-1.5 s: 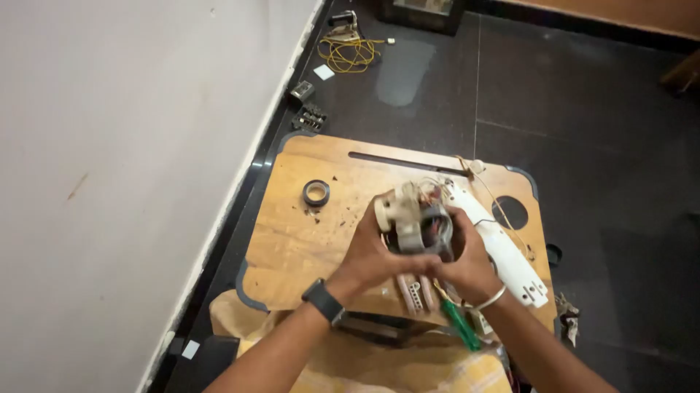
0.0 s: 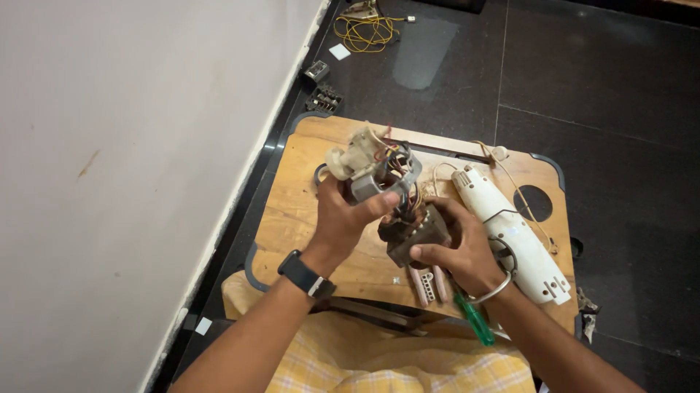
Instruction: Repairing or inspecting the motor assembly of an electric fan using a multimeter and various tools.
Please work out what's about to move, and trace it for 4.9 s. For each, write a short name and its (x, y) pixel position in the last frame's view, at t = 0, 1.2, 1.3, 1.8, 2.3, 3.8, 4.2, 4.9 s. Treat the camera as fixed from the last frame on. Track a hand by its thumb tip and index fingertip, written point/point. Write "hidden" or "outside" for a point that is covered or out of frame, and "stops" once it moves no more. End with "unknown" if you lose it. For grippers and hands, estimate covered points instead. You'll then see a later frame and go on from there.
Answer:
metal motor end cover with white plastic gearbox: (372, 166) (382, 177) (380, 175) (379, 174) (342, 161) (348, 153) (351, 145) (349, 142)
motor stator with copper windings and leads: (416, 233) (411, 245) (412, 243) (409, 255) (417, 275) (457, 218) (403, 249) (379, 234)
motor rotor with steel shaft: hidden (390, 226) (391, 225) hidden hidden (448, 204) hidden hidden
short red wire: (387, 134) (396, 133) (392, 130) (373, 130) (356, 129) (360, 143) hidden hidden
left hand: (391, 197)/(384, 161) (363, 160)/(385, 175) (367, 162)/(383, 174) (374, 169)/(375, 181) (316, 142)/(344, 157) (315, 136)/(350, 154) (307, 136)/(352, 154) (305, 142)/(352, 142)
right hand: (416, 255)/(421, 206) (417, 253)/(414, 199) (420, 250)/(415, 202) (423, 272)/(406, 214) (435, 293)/(407, 234) (452, 257)/(467, 184) (385, 272)/(421, 234) (360, 258)/(402, 220)

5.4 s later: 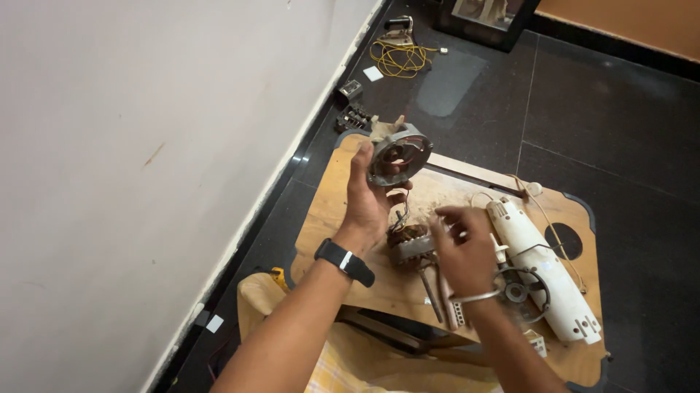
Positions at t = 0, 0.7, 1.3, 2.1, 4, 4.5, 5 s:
metal motor end cover with white plastic gearbox: (397, 154) (413, 156) (372, 169) (384, 177) (345, 234) stops
motor stator with copper windings and leads: (412, 245) (412, 245) (411, 246) (460, 269) hidden hidden (450, 231)
left hand: (362, 148)/(397, 151) (395, 168)/(410, 159) (399, 180)/(358, 176) (409, 198)/(364, 192) unknown
right hand: (431, 222)/(439, 216) (432, 185)/(428, 189) (407, 250)/(424, 235) (435, 290)/(471, 238) unknown

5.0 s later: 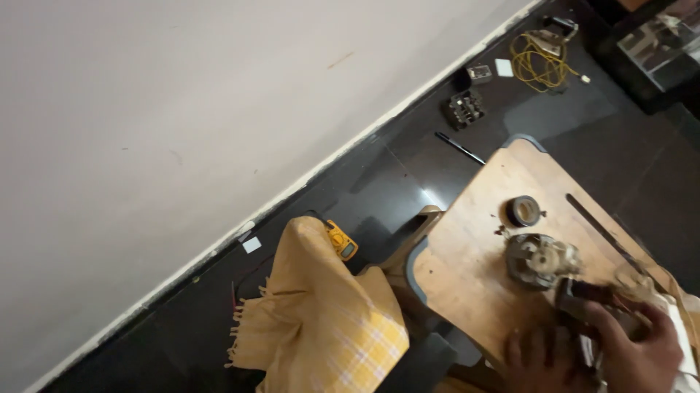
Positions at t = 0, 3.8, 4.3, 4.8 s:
left hand: (582, 364)/(563, 335) (388, 224)/(385, 223) (400, 199)/(395, 202) (496, 133)/(480, 135)

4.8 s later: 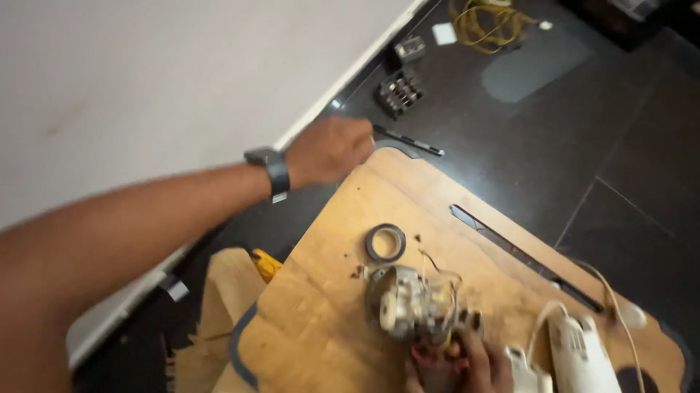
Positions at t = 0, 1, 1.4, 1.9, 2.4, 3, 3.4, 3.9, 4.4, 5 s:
motor stator with copper windings and leads: hidden (469, 339) (464, 328) (479, 342) (502, 391) (503, 380) (494, 314) (489, 370) outside outside
motor rotor with steel shaft: hidden hidden hidden hidden outside outside (482, 338) outside stops
left hand: (369, 145)/(356, 149) (416, 330)/(414, 307) (426, 355)/(418, 339) (439, 319)/(435, 288) outside/(521, 387) (486, 362)/(514, 362) (464, 293)/(518, 300) (449, 336)/(519, 338) outside outside/(540, 374)

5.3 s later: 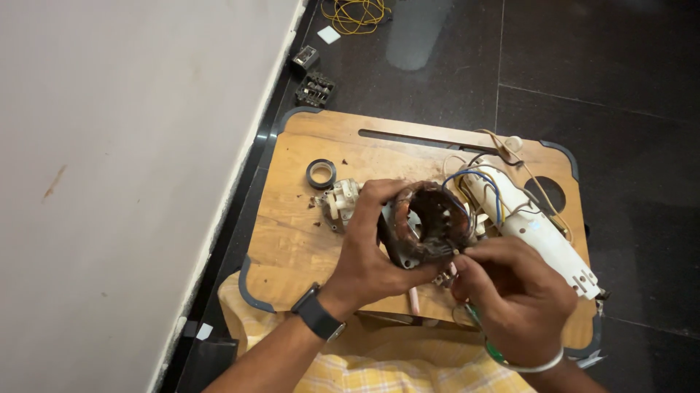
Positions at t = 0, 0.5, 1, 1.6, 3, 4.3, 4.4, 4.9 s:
motor stator with copper windings and leads: (428, 224) (421, 220) (426, 221) (429, 233) (400, 211) (418, 237) stops
short red wire: (455, 293) hidden hidden (462, 284) (498, 215) (461, 255) (467, 245) (440, 245)
left hand: (445, 266)/(414, 187) (438, 261)/(401, 186) (427, 241)/(425, 214) (439, 254)/(407, 214) (409, 212)/(390, 190) (406, 285)/(423, 215) (418, 279)/(418, 209) (420, 272)/(417, 206)
right hand: (462, 259)/(465, 252) (458, 257)/(458, 251) (453, 237)/(445, 237) (481, 262)/(475, 248) (516, 205)/(503, 201) (477, 250)/(477, 239) (484, 242)/(483, 231) (457, 254)/(454, 244)

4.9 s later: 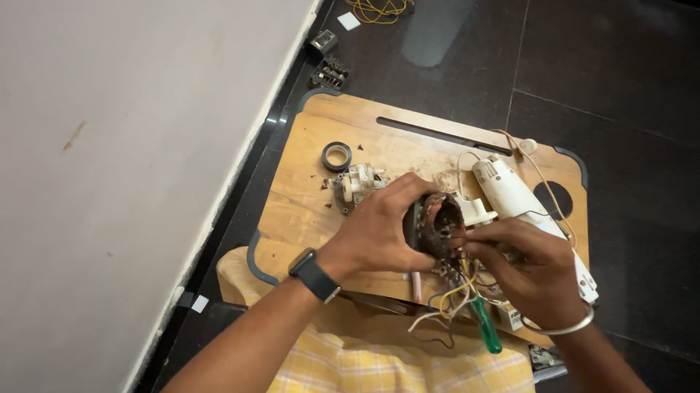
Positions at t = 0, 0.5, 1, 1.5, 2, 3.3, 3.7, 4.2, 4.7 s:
motor stator with copper windings and leads: (435, 225) (435, 220) (430, 221) (424, 221) (425, 222) (407, 212) (413, 207) stops
short red wire: (457, 236) (462, 234) (459, 229) (449, 233) (451, 230) (449, 223) (445, 217) (454, 265) (459, 266)
left hand: (436, 260)/(439, 195) (436, 255)/(442, 190) (426, 252)/(428, 191) (415, 249)/(407, 200) (421, 251)/(406, 213) (401, 239)/(399, 183) (403, 212)/(404, 204) (424, 244)/(401, 219) (414, 228)/(408, 227)
right hand: (474, 246)/(471, 236) (475, 241)/(473, 232) (473, 238)/(471, 228) (460, 241)/(455, 228) (460, 237)/(455, 227) (454, 228)/(450, 218) (447, 214)/(447, 209) (439, 231)/(441, 230) (441, 236)/(440, 229)

